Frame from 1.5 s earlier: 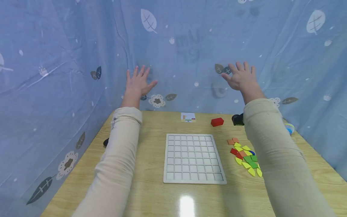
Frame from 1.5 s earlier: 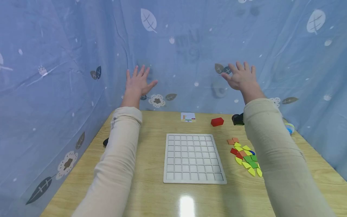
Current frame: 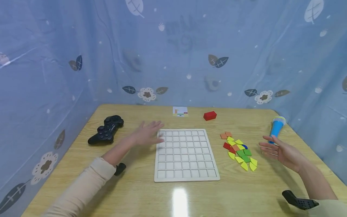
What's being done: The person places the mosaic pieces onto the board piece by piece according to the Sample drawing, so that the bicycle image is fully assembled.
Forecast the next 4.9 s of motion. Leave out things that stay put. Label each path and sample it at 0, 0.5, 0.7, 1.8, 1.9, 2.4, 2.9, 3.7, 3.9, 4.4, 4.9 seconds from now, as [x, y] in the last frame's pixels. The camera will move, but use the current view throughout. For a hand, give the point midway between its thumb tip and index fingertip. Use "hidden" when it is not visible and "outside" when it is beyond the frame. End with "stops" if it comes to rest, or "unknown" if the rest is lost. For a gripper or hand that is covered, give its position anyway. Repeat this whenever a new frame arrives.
yellow quarter-circle tile: [254, 162] [254, 162] [254, 162] [254, 162] [254, 161] [257, 160] [253, 151] [215, 142] [207, 141] [189, 141] [181, 143]

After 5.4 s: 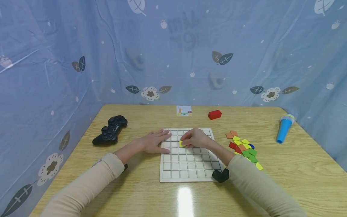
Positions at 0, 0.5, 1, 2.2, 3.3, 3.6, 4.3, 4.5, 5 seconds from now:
orange square tile: [242, 148] [242, 148] [242, 148] [242, 148] [242, 148] [245, 147] [245, 145] [243, 143] [236, 139]
right hand: [182, 144] [182, 142] [195, 138] [243, 142] [244, 146] [244, 145] [243, 144] [243, 142] [238, 137]

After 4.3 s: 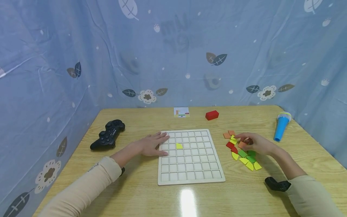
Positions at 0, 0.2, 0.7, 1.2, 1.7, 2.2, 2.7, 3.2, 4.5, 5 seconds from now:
orange square tile: [242, 145] [240, 142] [233, 139] [220, 141] [204, 141] [187, 144] [180, 143] [178, 144] [172, 146] [172, 146]
right hand: [240, 144] [240, 141] [235, 137] [222, 140] [206, 141] [189, 142] [181, 141] [179, 143] [173, 144] [177, 140]

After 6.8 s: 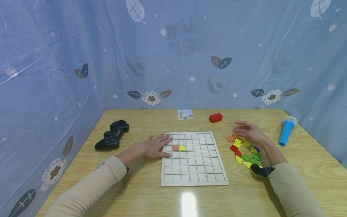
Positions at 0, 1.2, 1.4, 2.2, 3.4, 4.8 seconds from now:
orange square tile: [235, 136] [236, 135] [236, 135] [237, 132] [215, 146] [182, 154]
right hand: [238, 127] [234, 133] [233, 133] [236, 132] [217, 144] [183, 152]

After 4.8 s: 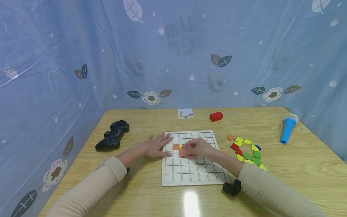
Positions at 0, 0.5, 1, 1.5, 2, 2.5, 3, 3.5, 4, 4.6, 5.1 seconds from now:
orange square tile: [230, 137] [230, 137] [230, 137] [230, 137] [230, 137] [230, 137] [230, 137] [230, 138] [230, 137] [228, 134] [221, 137]
right hand: [184, 152] [179, 153] [178, 151] [184, 146] [204, 135] [222, 125] [230, 129] [229, 136] [227, 136] [229, 133] [223, 137]

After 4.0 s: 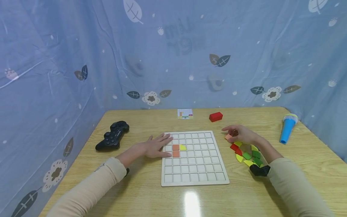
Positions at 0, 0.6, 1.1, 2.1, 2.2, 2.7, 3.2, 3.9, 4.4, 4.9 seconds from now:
orange square tile: [229, 137] [227, 134] [221, 137] [201, 154] [200, 156] [187, 160] [180, 160] [177, 160] stops
right hand: [227, 136] [228, 133] [222, 137] [203, 154] [201, 155] [188, 159] [182, 159] [178, 160] [178, 156] [183, 154]

